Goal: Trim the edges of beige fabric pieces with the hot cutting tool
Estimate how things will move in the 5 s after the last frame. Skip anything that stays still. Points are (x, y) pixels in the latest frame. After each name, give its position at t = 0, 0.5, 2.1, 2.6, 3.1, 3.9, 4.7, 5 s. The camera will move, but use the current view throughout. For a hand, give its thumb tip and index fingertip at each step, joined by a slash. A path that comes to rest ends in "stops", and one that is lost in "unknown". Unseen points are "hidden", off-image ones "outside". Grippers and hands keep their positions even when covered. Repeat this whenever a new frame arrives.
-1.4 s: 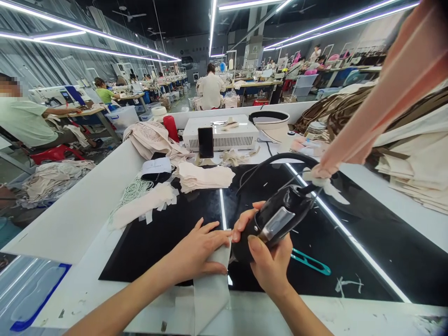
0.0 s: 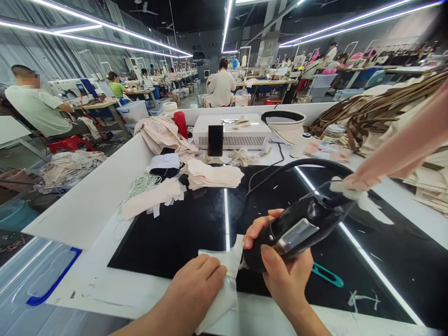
black hot cutting tool: (295, 231) (308, 231) hidden (260, 214) (246, 206) (250, 213) (273, 217) (271, 216)
beige fabric piece: (223, 285) (206, 282) (210, 287) (211, 286) (210, 287) (211, 286) (215, 295) (213, 294)
left hand: (219, 274)/(225, 272) (210, 254)/(221, 257) (207, 258)/(215, 255) (207, 257)/(215, 254) (209, 257)/(215, 255) (208, 257)/(216, 256) (217, 264)/(222, 266) (215, 267)/(221, 268)
right hand: (260, 238)/(270, 216) (269, 239)/(277, 216) unknown

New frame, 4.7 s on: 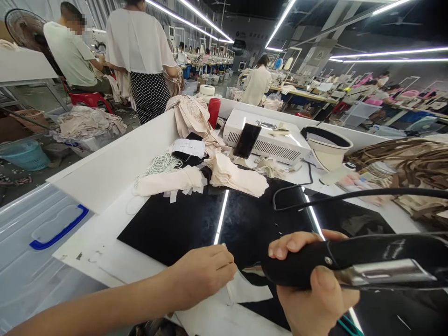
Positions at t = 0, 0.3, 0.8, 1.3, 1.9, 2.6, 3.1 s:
black hot cutting tool: (358, 263) (351, 259) (334, 254) (346, 266) (396, 301) (385, 296) (368, 285)
beige fabric piece: (224, 303) (221, 301) (220, 298) (220, 298) (221, 278) (220, 282) (224, 284)
left hand: (231, 272)/(234, 275) (228, 274)/(232, 276) (227, 275)/(234, 274) (224, 277)/(233, 274) (236, 285)/(246, 285) (236, 288)/(245, 287) (233, 285)/(245, 287)
right hand: (316, 258)/(326, 235) (307, 255)/(316, 233) (287, 249)/(300, 231) (293, 255)/(305, 237) (336, 289)/(344, 260) (330, 286)/(340, 257) (316, 278)/(326, 252)

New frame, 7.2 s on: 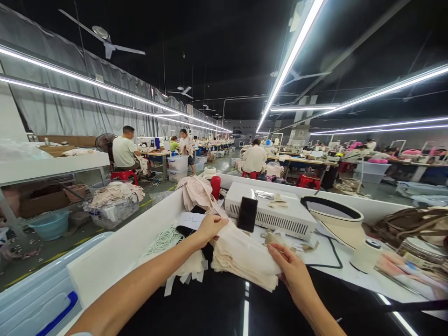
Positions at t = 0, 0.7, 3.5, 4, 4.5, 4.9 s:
beige fabric piece: (246, 250) (243, 259) stops
left hand: (230, 221)/(228, 220) (227, 240)/(223, 239) (195, 314)/(180, 335) outside outside (183, 321)/(188, 329)
right hand: (269, 245)/(268, 246) (264, 254)/(264, 250) unknown

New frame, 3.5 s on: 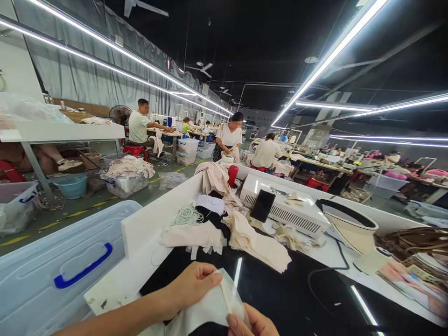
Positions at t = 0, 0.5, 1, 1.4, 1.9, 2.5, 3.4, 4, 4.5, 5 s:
beige fabric piece: (209, 308) (213, 323) outside (218, 313) (224, 305) (226, 300) (220, 306) (218, 304) (217, 303) (216, 300)
left hand: (229, 275)/(211, 289) (236, 294)/(218, 312) (233, 332)/outside (208, 279)/(211, 285) outside/(243, 332) (236, 335)/(247, 321) outside/(238, 330) outside/(236, 333) outside/(236, 332) (227, 335)/(238, 331)

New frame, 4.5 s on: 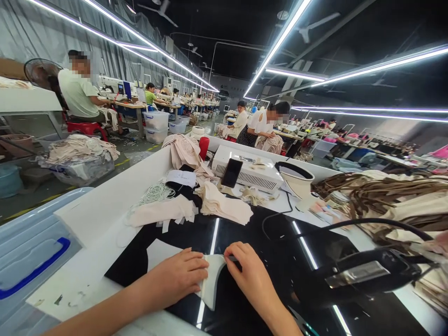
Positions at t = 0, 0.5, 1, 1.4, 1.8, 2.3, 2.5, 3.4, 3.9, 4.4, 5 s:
black hot cutting tool: (354, 276) (354, 276) (354, 276) (354, 276) (388, 280) (360, 300) (344, 298) (293, 274) (314, 281) (299, 280) (283, 278)
left hand: (200, 287)/(207, 280) (199, 285)/(208, 279) (200, 284)/(210, 276) (202, 297)/(218, 284) (205, 307)/(221, 290) (217, 306)/(219, 303) (222, 304)/(216, 311) (225, 303)/(223, 309) (224, 300)/(220, 298) (225, 294)/(224, 301) (216, 297)/(227, 308)
right hand: (228, 256)/(225, 262) (231, 255)/(228, 264) (244, 277)/(231, 268) unknown

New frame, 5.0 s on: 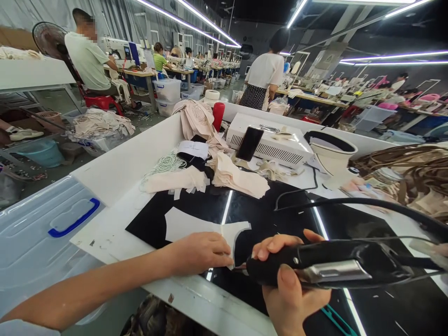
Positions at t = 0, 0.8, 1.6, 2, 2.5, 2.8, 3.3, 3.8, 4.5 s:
black hot cutting tool: (326, 264) (326, 264) (326, 260) (326, 261) (321, 259) (321, 262) (362, 254) (345, 250) (344, 249)
beige fabric piece: (206, 231) (205, 230) (205, 231) (205, 231) (205, 230) (206, 231) (200, 244) (196, 242) (194, 240)
left hand: (223, 257)/(233, 266) (222, 258)/(231, 265) (225, 259)/(231, 266) (224, 260)/(230, 267) (224, 259)/(231, 267) (219, 256)/(232, 264) (215, 274)/(230, 287) (244, 271)/(251, 268) (236, 265)/(244, 261)
right hand: (279, 257)/(304, 233) (279, 256)/(305, 232) (282, 253)/(307, 229) (279, 251)/(306, 230) (275, 249)/(301, 229) (274, 256)/(300, 233) (313, 243)/(342, 228) (302, 240)/(333, 228) (302, 240)/(333, 228)

